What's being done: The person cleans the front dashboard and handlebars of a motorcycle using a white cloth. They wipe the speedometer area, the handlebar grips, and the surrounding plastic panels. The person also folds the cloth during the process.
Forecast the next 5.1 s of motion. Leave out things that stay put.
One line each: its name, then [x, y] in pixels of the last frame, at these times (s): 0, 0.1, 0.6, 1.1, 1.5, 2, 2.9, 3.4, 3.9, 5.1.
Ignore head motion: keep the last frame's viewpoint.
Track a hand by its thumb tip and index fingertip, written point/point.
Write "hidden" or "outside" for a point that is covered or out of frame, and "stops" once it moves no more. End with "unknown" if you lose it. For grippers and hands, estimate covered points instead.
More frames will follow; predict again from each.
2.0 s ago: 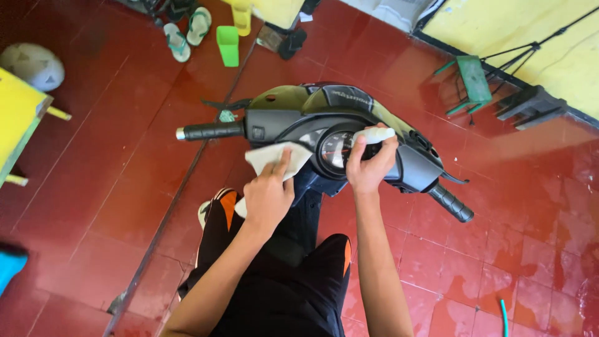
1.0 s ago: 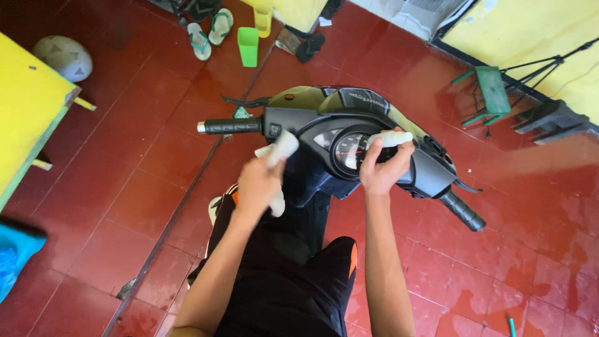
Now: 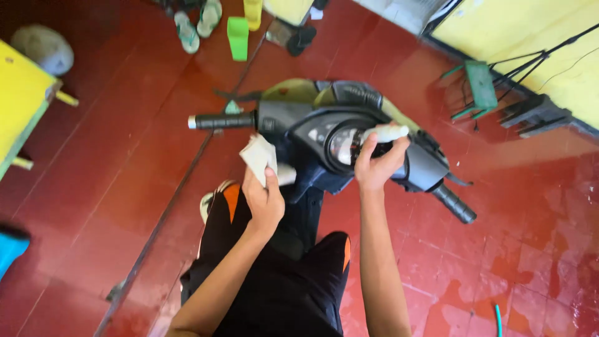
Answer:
white cloth: [265, 160] [270, 138] [293, 205] [304, 161] [304, 177] [295, 103] [281, 189] [263, 140] [312, 159] [205, 145]
small white spray bottle: [386, 134] [387, 134] [388, 136] [387, 134] [389, 137] [389, 137] [389, 134] [390, 135] [393, 131] [396, 149]
left hand: [271, 170]/[270, 158] [286, 151]/[275, 135] [289, 187]/[297, 188] [284, 144]/[297, 134] [281, 168]/[305, 164] [323, 146]/[335, 116] [258, 181]/[268, 174] [270, 171]/[274, 160] [294, 143]/[305, 139] [188, 141]/[202, 131]
right hand: [371, 134]/[391, 125] [370, 136]/[391, 126] [372, 136]/[393, 126] [373, 134]/[392, 125] [374, 136]/[395, 126] [376, 136]/[396, 126] [374, 135]/[393, 125] [376, 136]/[394, 127] [376, 133]/[397, 123] [384, 147]/[403, 138]

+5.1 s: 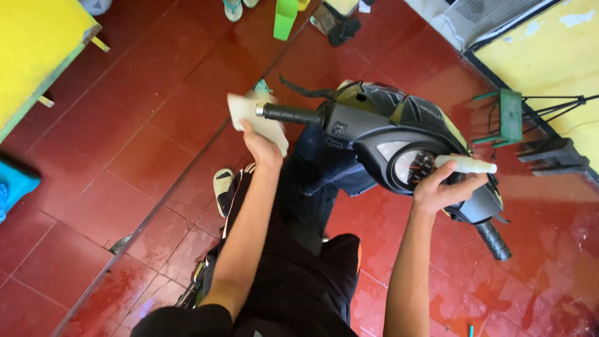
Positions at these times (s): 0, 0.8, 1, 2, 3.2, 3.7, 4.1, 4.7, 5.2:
white cloth: [255, 120] [319, 101] [344, 112] [318, 114] [346, 170] [342, 152] [351, 159] [311, 148] [325, 214]
small white spray bottle: [465, 165] [464, 160] [462, 158] [461, 160] [457, 159] [457, 157] [455, 158] stops
left hand: [241, 113]/[254, 105] [353, 137]/[349, 125] [362, 150]/[372, 121] [344, 119]/[345, 99] [356, 173]/[363, 136] [377, 156]/[402, 122] [372, 161]/[387, 125] [307, 141]/[302, 134] [323, 194]/[323, 191]
right hand: [453, 161]/[475, 156] [452, 156]/[472, 151] [445, 154]/[473, 151] [448, 156]/[467, 151] [443, 154]/[463, 150] [443, 152]/[464, 149] [442, 153]/[462, 149] stops

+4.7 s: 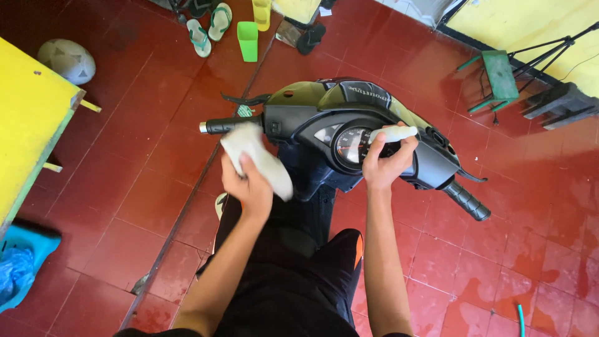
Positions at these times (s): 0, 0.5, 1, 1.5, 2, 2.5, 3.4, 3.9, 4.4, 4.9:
white cloth: [256, 159] [309, 218] [310, 163] [287, 216] [290, 227] [309, 233] [313, 229] [318, 222] [323, 217] [306, 208]
small white spray bottle: [394, 134] [392, 137] [389, 132] [396, 167] [321, 233] [355, 250] [362, 242] [372, 243] [374, 242] [352, 231]
left hand: [251, 154]/[245, 148] [302, 199]/[303, 196] [297, 150]/[309, 149] [276, 202]/[277, 211] [290, 205]/[283, 202] [293, 218]/[302, 206] [301, 197]/[314, 178] [300, 193]/[318, 189] [300, 203]/[311, 203] [298, 195]/[301, 190]
right hand: [380, 134]/[398, 126] [377, 136]/[397, 126] [374, 130]/[394, 121] [382, 158]/[391, 155] [338, 225]/[313, 213] [326, 241]/[341, 224] [359, 243]/[349, 218] [342, 221]/[354, 219] [348, 217]/[361, 216] [332, 226]/[346, 221]

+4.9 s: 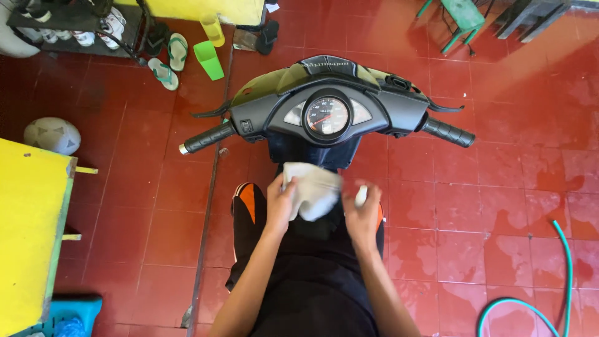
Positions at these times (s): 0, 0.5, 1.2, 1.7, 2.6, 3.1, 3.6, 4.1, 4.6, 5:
white cloth: [313, 190] [315, 195] [327, 174] [330, 190] [327, 187] [320, 185] [316, 172] [287, 180] [302, 190] [316, 198]
small white spray bottle: [361, 196] [351, 182] [375, 177] [393, 181] [377, 182] [373, 198] [358, 192] [340, 200] [349, 177] [333, 176]
left hand: [300, 181]/[303, 176] [308, 186]/[311, 180] [304, 162]/[306, 153] [301, 171]/[310, 168] [297, 172]/[302, 162] [303, 179]/[302, 158] [288, 173]/[305, 155] [273, 165]/[283, 157] [314, 187]/[313, 179] [326, 202]/[326, 190]
right hand: [341, 198]/[353, 190] [339, 180]/[335, 178] [353, 172]/[357, 162] [368, 182]/[368, 177] [353, 184]/[356, 175] [352, 210]/[345, 197] [327, 195]/[339, 173] [323, 208]/[327, 180] [338, 189]/[347, 168] [324, 190]/[335, 173]

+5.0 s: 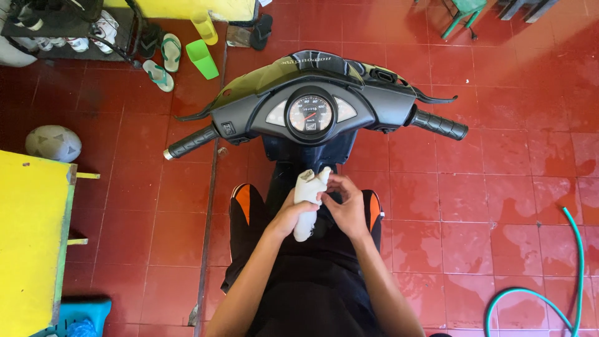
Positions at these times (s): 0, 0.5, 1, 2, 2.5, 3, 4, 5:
white cloth: [306, 202] [303, 196] [328, 201] [313, 211] [306, 196] [319, 221] [330, 189] [317, 190]
small white spray bottle: [323, 179] [313, 168] [312, 171] hidden hidden hidden [307, 176] [308, 173]
left hand: [317, 207]/[316, 193] [321, 189]/[312, 181] [330, 210]/[329, 184] [325, 222]/[324, 214] [322, 224]/[317, 214] [327, 252]/[325, 240] [328, 193]/[324, 193] [325, 207]/[320, 196]
right hand: [315, 193]/[324, 176] [326, 189]/[334, 166] [309, 197]/[324, 204] [296, 174]/[307, 190] [292, 187]/[295, 195] [306, 229]/[314, 219] [340, 159]/[326, 179] [302, 184]/[318, 182]

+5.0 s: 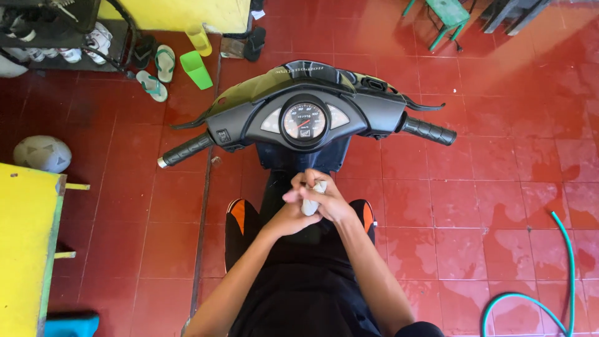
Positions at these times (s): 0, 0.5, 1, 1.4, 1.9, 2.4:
white cloth: [314, 198] [327, 183] [317, 218] [313, 237] [325, 202] [325, 200]
left hand: [322, 215]/[316, 204] [324, 191]/[309, 179] [318, 246]/[315, 238] [311, 265]/[324, 258] [332, 221]/[325, 215] [331, 203]/[324, 199]
right hand: [300, 192]/[315, 190] [322, 161]/[323, 167] [326, 225]/[316, 195] [306, 251]/[314, 236] [328, 175]/[321, 184] [339, 171]/[332, 173]

